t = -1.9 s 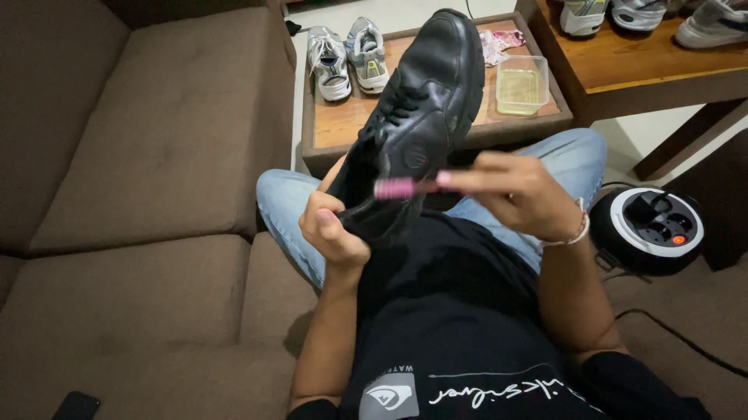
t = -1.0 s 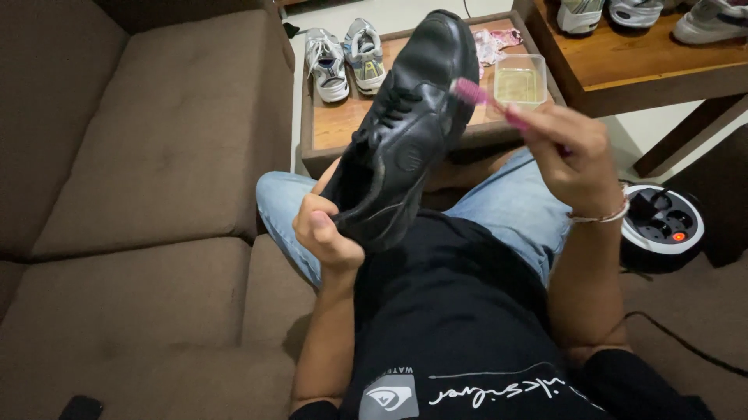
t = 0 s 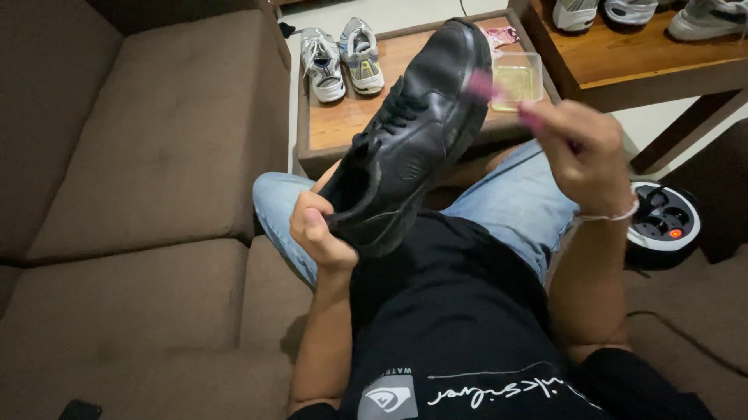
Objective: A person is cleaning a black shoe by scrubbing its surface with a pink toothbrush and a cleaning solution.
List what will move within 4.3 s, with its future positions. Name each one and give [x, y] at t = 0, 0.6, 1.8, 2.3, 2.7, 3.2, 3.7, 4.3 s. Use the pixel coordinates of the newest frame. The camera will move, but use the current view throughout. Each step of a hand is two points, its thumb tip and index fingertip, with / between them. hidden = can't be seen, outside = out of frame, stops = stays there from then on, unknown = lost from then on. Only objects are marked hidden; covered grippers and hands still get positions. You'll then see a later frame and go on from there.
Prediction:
black leather shoe: [411, 138] [380, 125] [398, 128] [404, 135] [411, 142] [402, 137] [397, 128] [397, 126]
pink toothbrush: [514, 105] [477, 123] [478, 108] [500, 112] [494, 134] [462, 142] [433, 146] [429, 168]
left hand: [306, 209]/[340, 215] [289, 206]/[320, 214] [298, 201]/[329, 224] [300, 206]/[323, 224] [308, 208]/[332, 226] [307, 207]/[330, 221] [313, 204]/[331, 219] [313, 205]/[332, 217]
right hand: [535, 124]/[522, 105] [499, 139]/[489, 118] [502, 128]/[485, 110] [523, 123]/[500, 106] [519, 142]/[496, 129] [494, 151]/[464, 144] [471, 158]/[439, 145] [461, 169]/[428, 163]

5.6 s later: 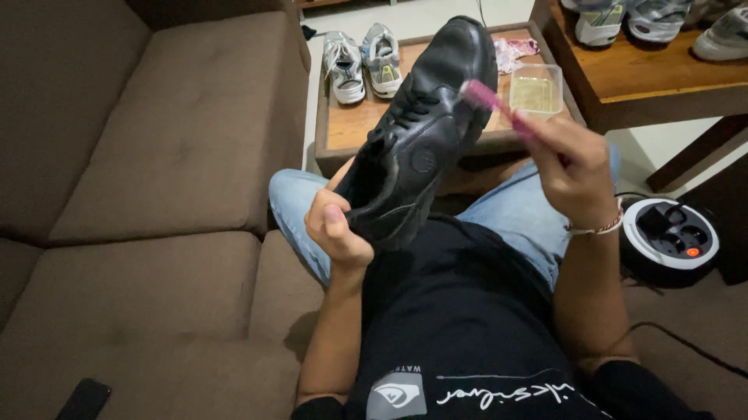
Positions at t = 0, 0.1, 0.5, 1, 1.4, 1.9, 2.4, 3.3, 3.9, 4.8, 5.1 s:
black leather shoe: [421, 133] [422, 135] [427, 137] [432, 141] [444, 143] [452, 141] [434, 136] [430, 140] [430, 138] [436, 141] [442, 142]
pink toothbrush: [508, 113] [494, 156] [518, 123] [525, 133] [529, 116] [549, 94] [524, 122] [517, 143] [515, 160] [509, 156] [512, 168]
left hand: [332, 203]/[355, 214] [333, 203]/[352, 214] [336, 206]/[357, 216] [340, 208]/[360, 218] [363, 217]/[370, 229] [371, 230]/[370, 233] [341, 213]/[355, 222] [329, 214]/[353, 222] [333, 212]/[354, 221] [340, 214]/[359, 223] [350, 214]/[363, 224]
right hand: [525, 136]/[517, 113] [518, 170]/[501, 148] [533, 143]/[523, 122] [542, 149]/[529, 130] [545, 137]/[534, 115] [567, 122]/[559, 93] [540, 141]/[526, 124] [539, 159]/[523, 145] [542, 174]/[523, 158] [537, 167]/[522, 153] [540, 181]/[520, 164]

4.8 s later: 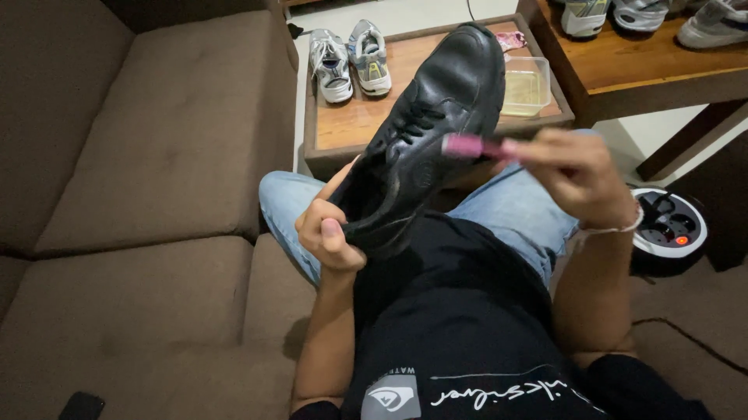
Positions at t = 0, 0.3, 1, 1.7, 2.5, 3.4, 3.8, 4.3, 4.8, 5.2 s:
black leather shoe: [423, 138] [429, 138] [427, 139] [425, 139] [435, 145] [419, 133] [418, 134] [406, 130] [399, 129] [382, 120]
pink toothbrush: [498, 150] [501, 163] [520, 125] [531, 95] [521, 130] [488, 128] [470, 169] [472, 133] [486, 119] [433, 188]
left hand: [328, 216]/[348, 224] [338, 215]/[352, 225] [336, 213]/[351, 223] [333, 211]/[349, 222] [350, 214]/[361, 227] [323, 212]/[340, 224] [344, 209]/[354, 224] [336, 211]/[346, 225] [314, 196]/[337, 216] [299, 193]/[325, 214]
right hand: [527, 160]/[511, 147] [530, 175]/[509, 158] [538, 139]/[522, 127] [539, 129]/[526, 115] [542, 142]/[525, 128] [506, 141]/[489, 121] [504, 173]/[477, 164] [491, 143]/[466, 131] [506, 136]/[485, 120] [464, 178]/[439, 175]

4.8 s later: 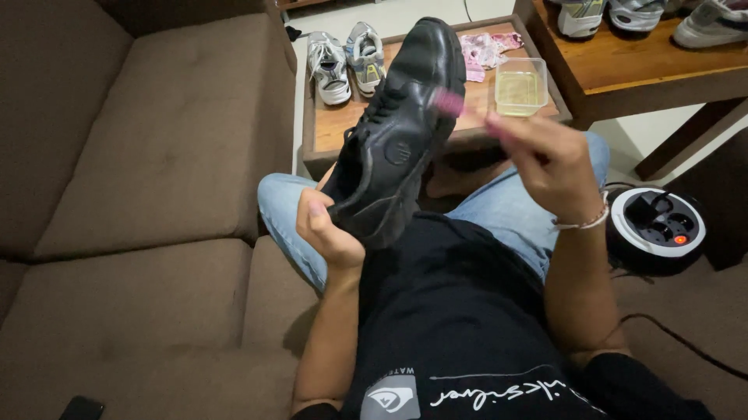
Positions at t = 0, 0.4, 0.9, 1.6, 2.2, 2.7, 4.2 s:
black leather shoe: [397, 131] [380, 122] [391, 126] [400, 129] [405, 128] [422, 138] [428, 132]
pink toothbrush: [484, 120] [432, 189] [445, 140] [436, 193] [461, 148] [466, 172] [448, 120]
left hand: [313, 198]/[336, 217] [299, 196]/[324, 216] [310, 193]/[337, 213] [314, 196]/[340, 212] [337, 196]/[339, 220] [361, 204]/[358, 223] [429, 208]/[395, 227]
right hand: [504, 136]/[483, 121] [462, 179]/[438, 176] [469, 154]/[446, 136] [467, 191]/[440, 190] [495, 155]/[467, 146] [496, 181]/[468, 165] [444, 160]/[470, 111]

